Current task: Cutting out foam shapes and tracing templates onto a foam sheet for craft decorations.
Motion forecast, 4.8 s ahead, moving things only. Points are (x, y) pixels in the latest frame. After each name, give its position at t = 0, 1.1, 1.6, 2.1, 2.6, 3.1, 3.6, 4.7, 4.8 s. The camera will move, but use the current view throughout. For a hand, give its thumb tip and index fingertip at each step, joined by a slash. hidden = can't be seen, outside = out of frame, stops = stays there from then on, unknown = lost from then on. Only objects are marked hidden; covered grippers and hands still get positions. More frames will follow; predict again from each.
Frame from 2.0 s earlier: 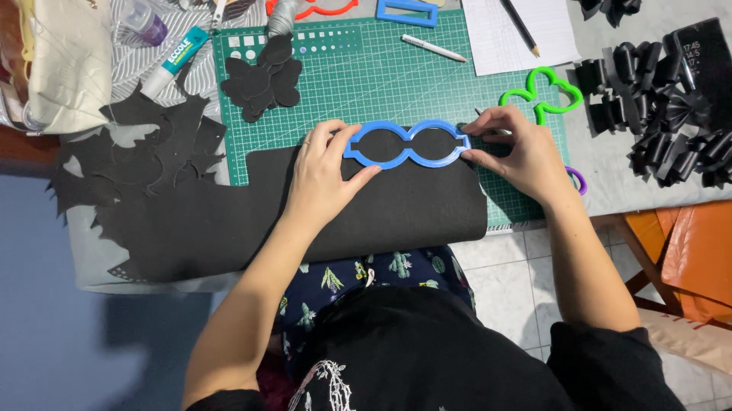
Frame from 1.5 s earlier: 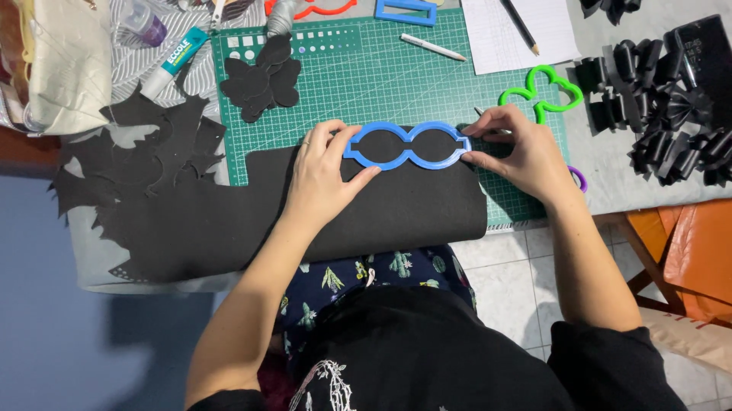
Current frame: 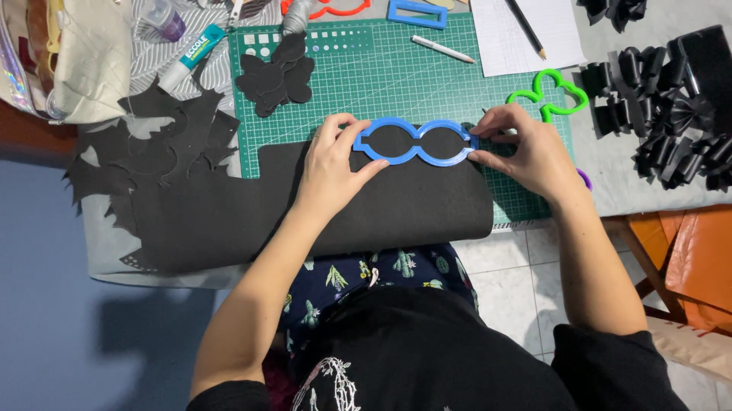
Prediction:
black pencil: (526, 27) (520, 8) (435, 76) (406, 57) outside stops
white pencil: (444, 49) (444, 49) (444, 49) (444, 49) (443, 46) (399, 105) (392, 131) (388, 135) (388, 135)
left hand: (385, 163)/(367, 126) (390, 161)/(391, 116) (387, 163)/(388, 120) (388, 162)/(386, 121) (389, 164)/(390, 119) (387, 164)/(377, 124) (385, 165)/(381, 123) (387, 163)/(375, 131) (389, 163)/(375, 132)
right hand: (473, 156)/(484, 123) (521, 39)/(541, 26) (405, 121)/(418, 100) (412, 84)/(423, 53) (455, 52)/(461, 43) (381, 125)/(387, 108) (372, 138)/(389, 131) (371, 138)/(386, 136) (369, 140)/(380, 138)

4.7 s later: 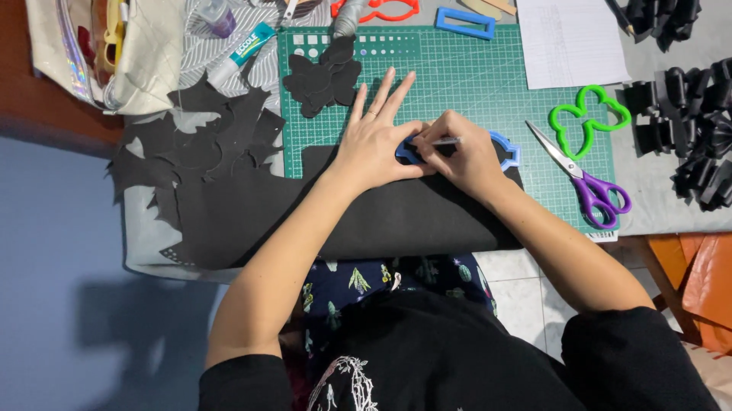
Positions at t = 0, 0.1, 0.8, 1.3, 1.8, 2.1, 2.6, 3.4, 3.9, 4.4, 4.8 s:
white pencil: (436, 143) (435, 143) (438, 141) (442, 139) (460, 142) (477, 132) (467, 142) (481, 130) (490, 128) (493, 132) (459, 131)
left hand: (428, 170)/(419, 138) (430, 170)/(419, 139) (426, 171)/(423, 137) (429, 171)/(427, 133) (428, 168)/(435, 128) stops
right hand: (419, 145)/(436, 145) (416, 147)/(430, 146) (417, 146)/(436, 143) (422, 143)/(440, 138) (443, 156)/(458, 146) (459, 146)/(475, 138) (449, 157)/(465, 145) (460, 144)/(472, 146) (470, 141)/(484, 140) (469, 141)/(488, 136) (443, 140)/(459, 128)

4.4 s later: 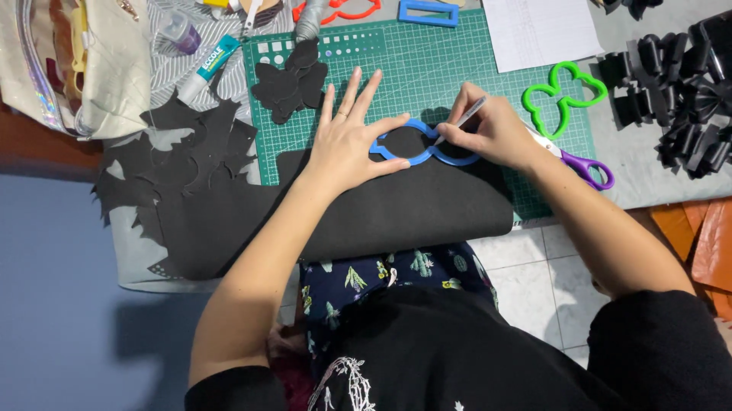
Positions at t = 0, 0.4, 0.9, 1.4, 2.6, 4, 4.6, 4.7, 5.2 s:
white pencil: (461, 120) (423, 123) (414, 128) (435, 129) (463, 136) (510, 121) (478, 133) (476, 132) (486, 130)
left hand: (406, 166)/(406, 120) (404, 165)/(404, 119) (403, 164)/(398, 127) (404, 166)/(405, 122) (405, 165)/(405, 120) (454, 168)/(463, 124) stops
right hand: (440, 132)/(457, 125) (411, 133)/(424, 120) (397, 132)/(419, 127) (422, 128)/(436, 129) (447, 132)/(465, 134) (499, 137)/(489, 118) (459, 131)/(479, 129) (457, 131)/(476, 129) (469, 127)/(486, 129)

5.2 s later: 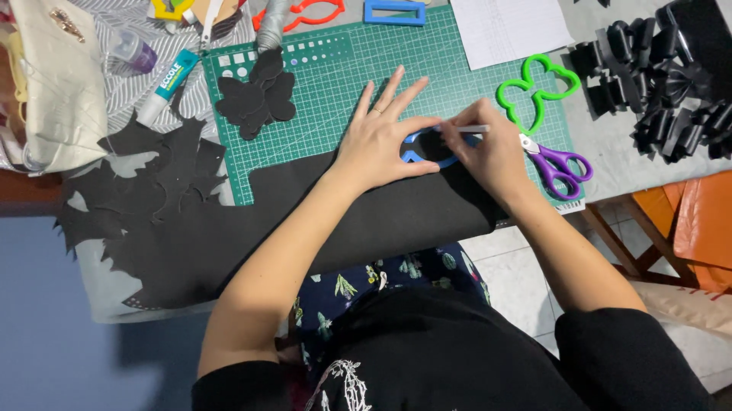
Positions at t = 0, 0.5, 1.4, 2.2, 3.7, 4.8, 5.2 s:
white pencil: (462, 129) (450, 135) (487, 146) (487, 137) (463, 137) (472, 128) (445, 133)
right hand: (445, 127)/(462, 129) (431, 137)/(452, 138) (470, 136)/(487, 145) (474, 136)/(490, 135) (445, 147)/(462, 140) (454, 143)/(469, 134) (427, 140)/(444, 135)

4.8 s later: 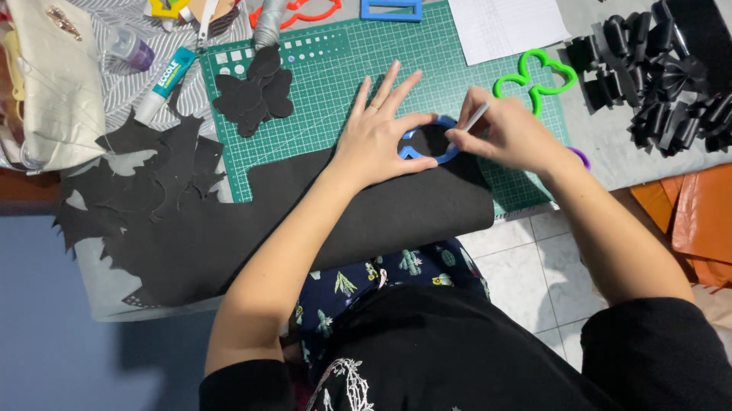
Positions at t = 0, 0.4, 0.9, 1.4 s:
white pencil: (469, 124) (442, 129) (466, 119) (506, 133)
left hand: (432, 163)/(432, 122) (429, 162)/(427, 125) (429, 161)/(434, 119) (429, 177)/(422, 87)
right hand: (450, 140)/(466, 130) (424, 137)/(441, 132) (444, 120)/(461, 118) (473, 159)/(468, 133)

